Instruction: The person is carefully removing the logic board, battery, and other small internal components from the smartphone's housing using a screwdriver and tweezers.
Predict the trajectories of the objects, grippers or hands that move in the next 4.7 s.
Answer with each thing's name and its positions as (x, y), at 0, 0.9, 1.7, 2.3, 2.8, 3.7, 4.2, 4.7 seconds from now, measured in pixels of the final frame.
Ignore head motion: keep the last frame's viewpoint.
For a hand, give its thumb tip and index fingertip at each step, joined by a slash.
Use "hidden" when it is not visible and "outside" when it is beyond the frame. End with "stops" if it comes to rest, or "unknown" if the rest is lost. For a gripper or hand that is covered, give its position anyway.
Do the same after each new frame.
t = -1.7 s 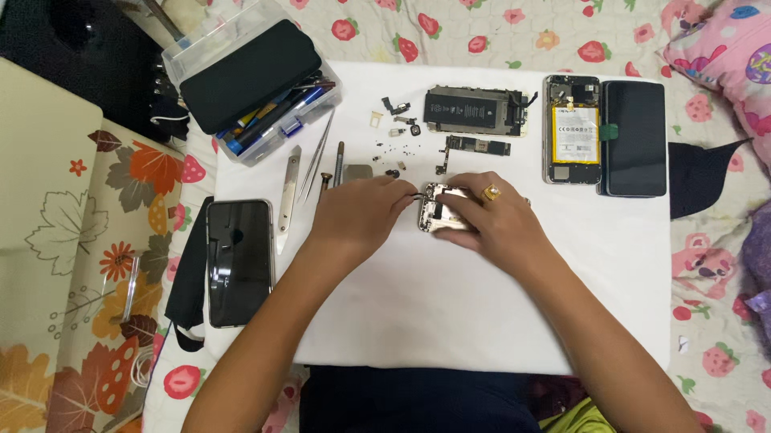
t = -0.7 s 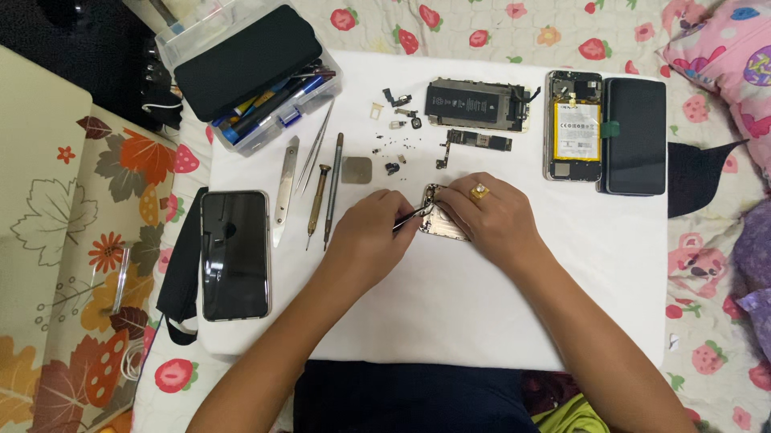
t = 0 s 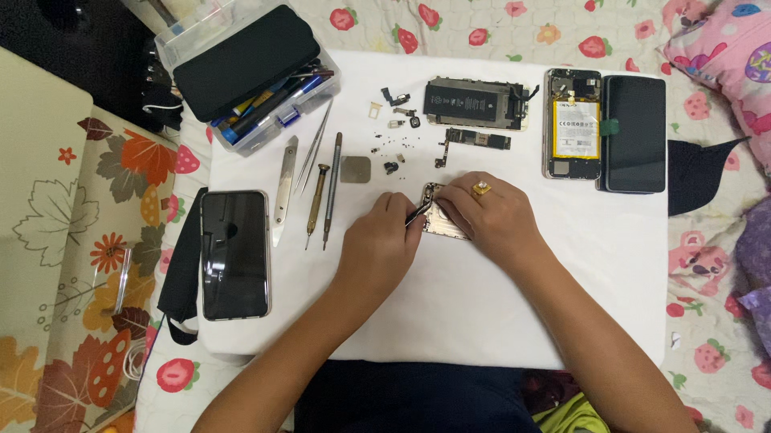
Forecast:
black curved tweezers: (414, 214) (414, 213) (416, 212) (410, 192) hidden hidden hidden hidden
left hand: (418, 216)/(408, 214) (417, 217)/(407, 216) (420, 220)/(407, 218) (399, 199)/(408, 184) (397, 204)/(415, 192) (390, 191)/(396, 208) (381, 212)/(399, 211) (389, 197)/(393, 207)
right hand: (442, 192)/(444, 195) (445, 193)/(447, 195) (444, 195)/(447, 196) (436, 235)/(450, 180) (439, 235)/(448, 184) stops

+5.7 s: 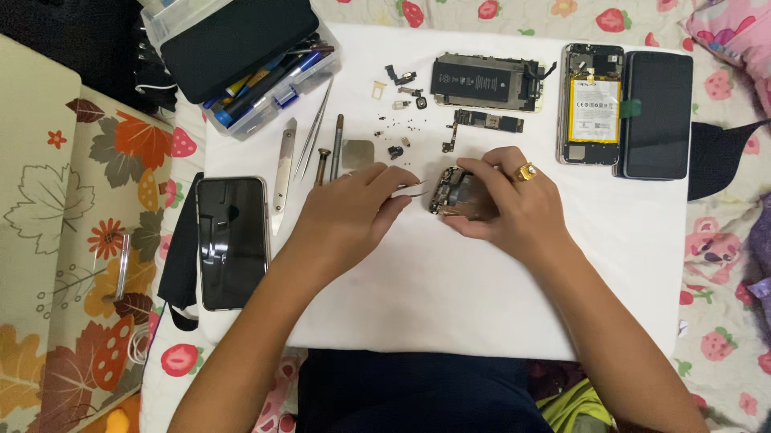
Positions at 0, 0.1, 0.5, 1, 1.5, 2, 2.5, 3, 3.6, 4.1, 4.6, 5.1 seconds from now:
empty metal phone housing: (467, 198) (469, 198) (476, 198) (486, 194) (475, 200) (472, 197) (472, 196) (468, 197) (465, 199) stops
black curved tweezers: (406, 191) (406, 195) (407, 206) (418, 200) (420, 198) (412, 198) (416, 197) (417, 195) (417, 191) (418, 193) (416, 192) (426, 188)
left hand: (406, 198)/(410, 184) (408, 203)/(411, 191) (414, 214)/(412, 203) (431, 207)/(430, 193) (425, 197)/(436, 184) (420, 198)/(426, 187) (424, 198)/(425, 189) (424, 199)/(425, 193) (425, 196)/(425, 188) (427, 196)/(424, 190) (421, 195)/(418, 192) (423, 190)/(418, 188)
right hand: (445, 213)/(462, 160) (445, 212)/(463, 160) (448, 213)/(471, 158) (451, 213)/(478, 151) (447, 224)/(461, 155) (449, 209)/(460, 155) (449, 214)/(471, 172) (440, 211)/(457, 174) (445, 209)/(457, 181) (444, 214)/(444, 172) stops

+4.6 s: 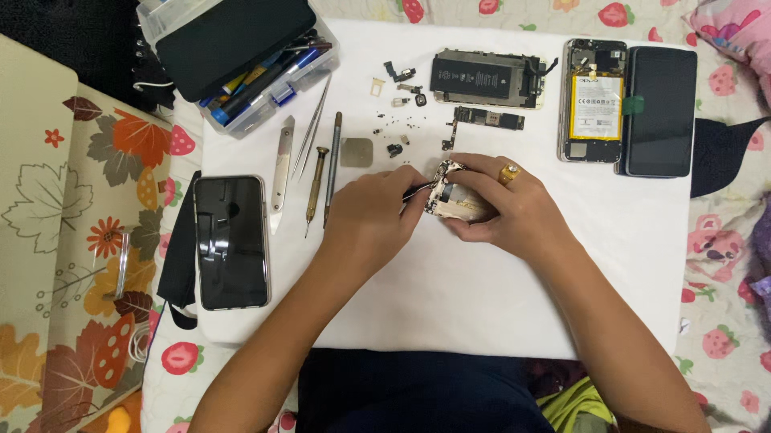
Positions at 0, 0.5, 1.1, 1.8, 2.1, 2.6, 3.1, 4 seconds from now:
empty metal phone housing: (461, 201) (461, 200) (461, 196) (499, 211) (547, 227) (566, 226) (555, 230) (515, 217)
black curved tweezers: (416, 191) (425, 187) (433, 184) (449, 198) (487, 209) (511, 198) hidden hidden
left hand: (420, 194)/(418, 191) (422, 189)/(418, 187) (432, 187)/(421, 190) (452, 203)/(448, 200) (491, 214)/(485, 206) (509, 214)/(483, 214) (446, 220)/(462, 227) (420, 208)/(439, 200)
right hand: (442, 214)/(449, 176) (439, 213)/(447, 175) (446, 206)/(452, 173) (469, 221)/(497, 186) (499, 247)/(550, 199) (520, 240)/(562, 194) (512, 244)/(545, 199) (495, 239)/(513, 195)

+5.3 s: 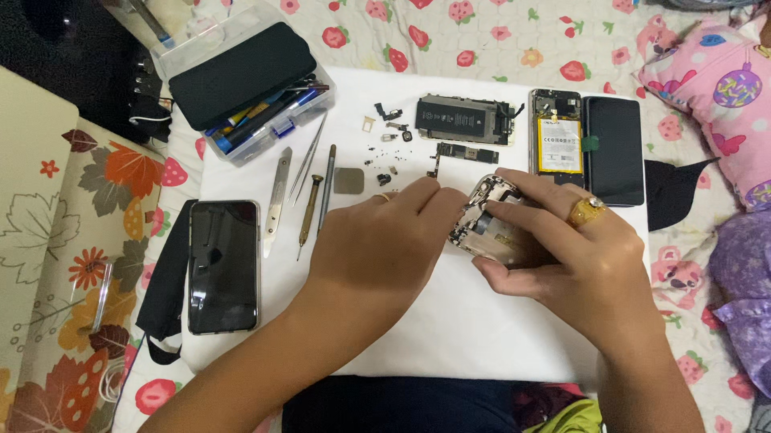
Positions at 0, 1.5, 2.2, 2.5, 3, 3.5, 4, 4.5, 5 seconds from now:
empty metal phone housing: (504, 233) (493, 237) (499, 236) (498, 234) (492, 236) (488, 237) (476, 240) (498, 222) (475, 245)
black curved tweezers: hidden (458, 204) hidden hidden hidden hidden hidden hidden (410, 201)
left hand: (427, 219)/(439, 215) (453, 214)/(438, 208) (429, 229)/(457, 195) (442, 223)/(460, 198) (435, 207)/(445, 206) (411, 212)/(422, 233) (407, 206)/(413, 231) (428, 222)/(428, 200) (430, 206)/(433, 200)
right hand: (481, 252)/(497, 209) (471, 255)/(494, 216) (468, 249)/(492, 212) (471, 241)/(494, 209) (475, 256)/(494, 220) (473, 255)/(490, 225) (471, 251)/(477, 228) (484, 240)/(509, 207) (460, 243)/(447, 197)

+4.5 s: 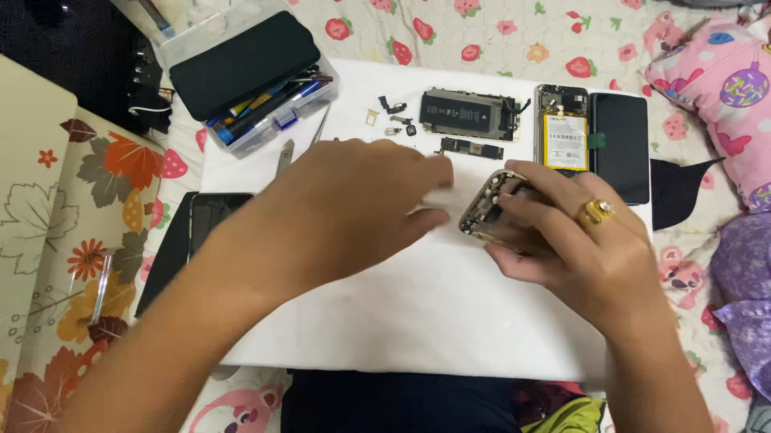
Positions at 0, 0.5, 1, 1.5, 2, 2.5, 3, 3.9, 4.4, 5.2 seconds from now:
empty metal phone housing: (504, 216) (478, 241) (475, 245) (467, 255) stops
black curved tweezers: hidden (414, 195) (445, 231) (425, 207) (439, 201) (441, 223) (436, 216) (446, 215) stops
left hand: (433, 216)/(433, 194) (433, 201)/(436, 195) (425, 194)/(418, 216) (440, 204)/(431, 197) (450, 216)/(440, 190) (447, 227)/(439, 219) (441, 218)/(434, 209) (451, 215)/(440, 208) stops
right hand: (489, 235)/(514, 202) (463, 238)/(451, 193) (462, 238)/(443, 197) (461, 226)/(437, 175) (472, 199)/(441, 193) (474, 197)/(445, 191) (490, 188)/(440, 189) (494, 191)/(455, 188) (491, 193)/(451, 191) (484, 194)/(441, 189)

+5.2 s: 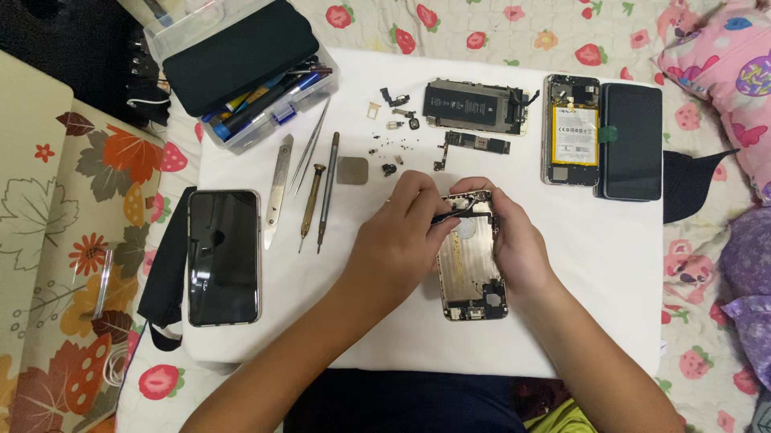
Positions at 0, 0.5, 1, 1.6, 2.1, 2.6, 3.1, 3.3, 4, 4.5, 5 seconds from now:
empty metal phone housing: (471, 256) (470, 255) (470, 255) (468, 253) (464, 250) (466, 247) (469, 245) (473, 241) stops
black curved tweezers: (448, 215) (448, 213) (454, 214) (452, 211) (447, 207) (373, 208) (302, 208) stops
flat metal pry blade: (278, 188) (278, 188) (278, 188) (278, 188) (278, 188) (283, 171) (286, 157) (281, 150) (419, 209) (449, 205) (451, 204)
left hand: (453, 217)/(439, 211) (453, 214)/(438, 212) (460, 216)/(444, 214) (455, 212)/(442, 212) (452, 211)/(437, 208) (283, 194)/(277, 152) (282, 179)/(264, 184) (285, 176)/(267, 178) (415, 211)/(394, 212) (437, 213)/(430, 201) (438, 210)/(428, 209)
right hand: (491, 193)/(446, 188) (494, 200)/(452, 190) (500, 198)/(458, 187) (497, 197)/(453, 185) (492, 195)/(455, 183) (489, 184)/(446, 175) (496, 182)/(450, 177) (505, 180)/(458, 174) (524, 180)/(469, 166) stops

